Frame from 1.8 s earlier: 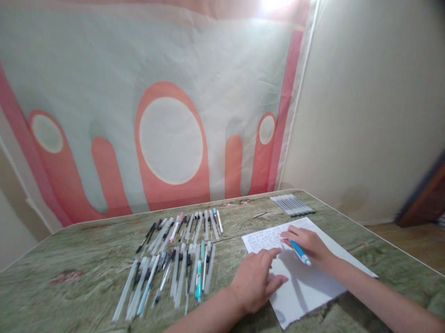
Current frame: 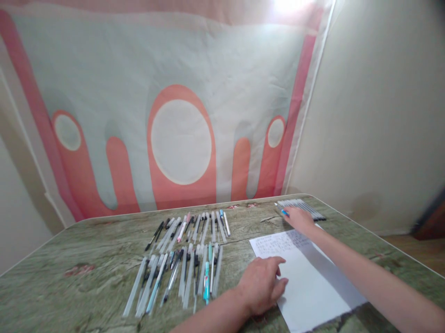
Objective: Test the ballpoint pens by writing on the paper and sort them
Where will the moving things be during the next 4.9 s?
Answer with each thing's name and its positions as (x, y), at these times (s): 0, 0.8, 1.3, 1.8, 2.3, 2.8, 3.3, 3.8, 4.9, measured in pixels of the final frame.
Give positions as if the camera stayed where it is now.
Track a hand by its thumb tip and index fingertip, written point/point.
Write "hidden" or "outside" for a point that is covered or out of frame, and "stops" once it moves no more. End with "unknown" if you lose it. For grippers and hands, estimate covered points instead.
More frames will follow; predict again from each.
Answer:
translucent white pen: (218, 270) (218, 270) (218, 270) (225, 271) (234, 265) (238, 263) (239, 261) (237, 259) (249, 232)
thin black ink refill: hidden hidden hidden hidden hidden hidden hidden (221, 258) (223, 242)
left hand: (286, 284)/(286, 264) (277, 269)/(273, 262) (213, 250)/(218, 244) (216, 264)/(216, 264) (221, 271)/(214, 273) (217, 272)/(213, 277) (217, 274)/(213, 273) (217, 271)/(215, 273) (219, 250)/(222, 249)
right hand: (287, 214)/(286, 213) (270, 218)/(270, 217) (231, 277)/(221, 276) (230, 283)/(225, 282) (232, 282)/(235, 277) (238, 270)/(238, 267) (240, 267)/(238, 261) (242, 266)/(238, 258) (248, 232)/(249, 234)

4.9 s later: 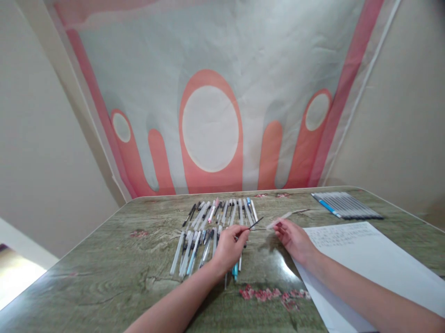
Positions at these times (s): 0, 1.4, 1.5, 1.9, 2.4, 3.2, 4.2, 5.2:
translucent white pen: (279, 220) (269, 226) (270, 226) (272, 225) (272, 224) (270, 226) (270, 229) (271, 230)
left hand: (248, 232)/(251, 232) (247, 226)/(254, 219) (247, 225)/(254, 221) (245, 237)/(245, 238) (248, 246)/(246, 246) (253, 237)/(253, 233) (253, 238)/(251, 236) (253, 239)/(254, 237)
right hand: (278, 220)/(279, 222) (273, 226)/(271, 223) (274, 225)/(271, 222) (274, 224)/(272, 224) (274, 224)/(272, 224) (272, 228)/(270, 223) (270, 232)/(267, 228) (269, 229)/(270, 233)

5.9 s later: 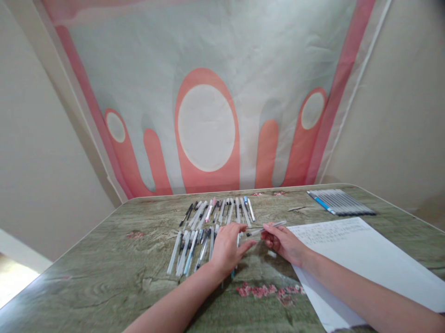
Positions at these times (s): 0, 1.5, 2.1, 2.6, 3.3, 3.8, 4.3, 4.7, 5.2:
translucent white pen: (266, 228) (266, 229) (266, 228) (267, 229) (268, 227) (268, 228) (262, 221) (289, 210) (372, 221)
left hand: (252, 241)/(250, 233) (252, 243)/(249, 236) (252, 242)/(248, 236) (251, 241)/(249, 242) (252, 238)/(248, 238) (252, 240)/(248, 242) (250, 236)/(247, 244) (294, 298)/(298, 271) outside/(315, 287)
right hand: (265, 226)/(265, 231) (265, 227)/(264, 231) (265, 227)/(264, 231) (264, 227)/(265, 232) (266, 225)/(267, 230) (266, 225)/(266, 232) (265, 234)/(263, 229) (280, 212)/(272, 204) (351, 219)/(351, 220)

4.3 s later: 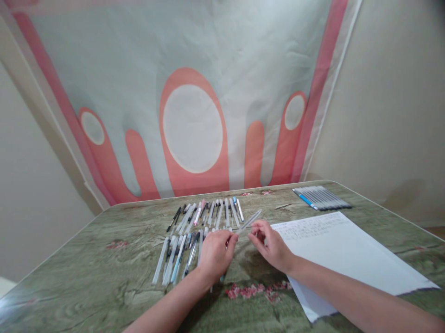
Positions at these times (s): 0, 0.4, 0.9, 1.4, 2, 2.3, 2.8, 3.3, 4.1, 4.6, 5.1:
translucent white pen: (249, 221) (274, 210) (348, 214) (355, 219) (356, 220) (356, 220) (356, 220) (357, 220) (351, 217) (268, 228) (272, 227)
left hand: (237, 237)/(235, 245) (279, 296)/(283, 268) (296, 329)/(299, 282) (297, 329)/(304, 287) (296, 326)/(302, 287) (296, 327)/(303, 288) (296, 326)/(303, 288) (297, 327)/(303, 288) (297, 329)/(303, 289) (274, 295)/(275, 280) (235, 239)/(236, 238)
right hand: (252, 235)/(250, 230) (266, 211)/(258, 204) (330, 214)/(330, 215) (338, 221)/(341, 227) (339, 222)/(343, 228) (340, 222)/(344, 229) (341, 221)/(344, 228) (341, 222)/(345, 228) (329, 218)/(328, 221) (257, 226)/(254, 230) (259, 225)/(257, 231)

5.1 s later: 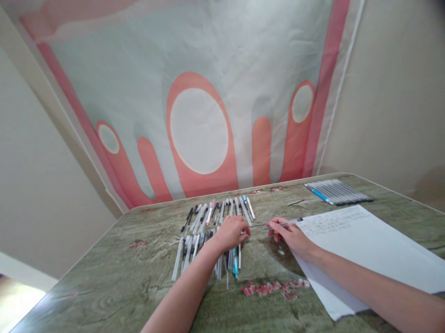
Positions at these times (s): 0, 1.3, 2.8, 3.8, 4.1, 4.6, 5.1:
clear pen cap: (243, 229) (243, 229) (243, 229) (243, 229) (243, 229) (242, 229) (242, 220)
left hand: (248, 237)/(249, 236) (257, 222)/(255, 223) (255, 223)/(254, 220) (256, 224)/(255, 221) (244, 219)/(246, 215) (245, 235)/(249, 226) (253, 223)/(247, 215)
right hand: (272, 223)/(270, 228) (279, 218)/(276, 218) (276, 221)/(268, 221) (275, 223)/(267, 222) (276, 221)/(268, 220) stops

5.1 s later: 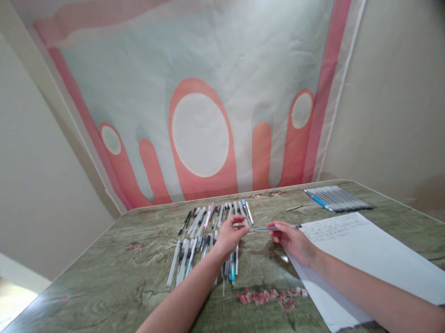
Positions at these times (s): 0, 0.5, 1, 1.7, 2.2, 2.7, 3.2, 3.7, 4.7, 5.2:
translucent white pen: (277, 228) (277, 228) (274, 228) (267, 230) (265, 231) (268, 235) (270, 238) (271, 229) (311, 197) (311, 198)
clear pen cap: (240, 225) (245, 226) (248, 228) (248, 231) (249, 232) (251, 233) (253, 236) (252, 230) hidden hidden
left hand: (251, 228)/(245, 220) (252, 230)/(246, 223) (255, 232)/(251, 227) (258, 234)/(257, 232) (257, 234)/(256, 233) (263, 240)/(259, 235) (264, 240)/(261, 241) (256, 234)/(255, 218) (273, 265)/(280, 260) (272, 267)/(276, 263)
right hand: (276, 225)/(270, 226) (277, 224)/(269, 225) (275, 227)/(268, 225) (279, 221)/(267, 227) (278, 224)/(268, 229) (271, 235)/(263, 233) (270, 237)/(262, 236) (283, 226)/(277, 226) (318, 204)/(318, 202) (253, 210)/(253, 208)

